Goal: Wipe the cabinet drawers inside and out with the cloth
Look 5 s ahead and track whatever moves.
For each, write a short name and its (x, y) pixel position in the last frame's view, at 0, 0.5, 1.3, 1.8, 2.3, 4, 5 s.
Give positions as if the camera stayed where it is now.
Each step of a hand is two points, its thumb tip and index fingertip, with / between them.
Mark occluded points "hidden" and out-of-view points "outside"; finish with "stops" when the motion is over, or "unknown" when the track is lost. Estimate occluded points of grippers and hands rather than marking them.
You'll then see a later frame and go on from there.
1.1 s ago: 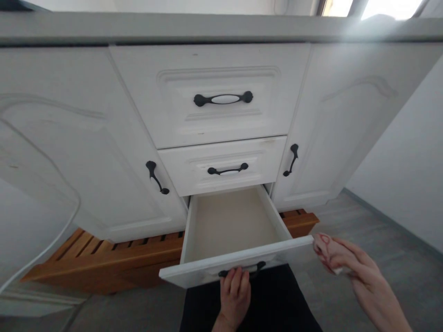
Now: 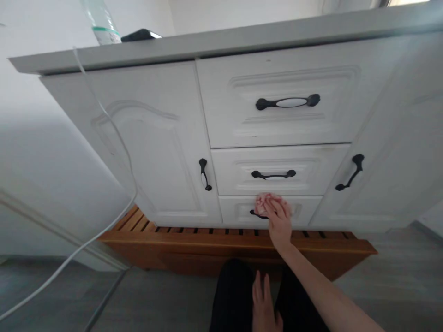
pink cloth with red pattern: (269, 204) (278, 211) (291, 220) (253, 225) (221, 197) (350, 313) outside
left hand: (270, 308)/(267, 275) (272, 318)/(273, 299) outside/(284, 322) (292, 329)/(291, 317) outside/(292, 318) (317, 307)/(308, 286) (287, 326)/(278, 296)

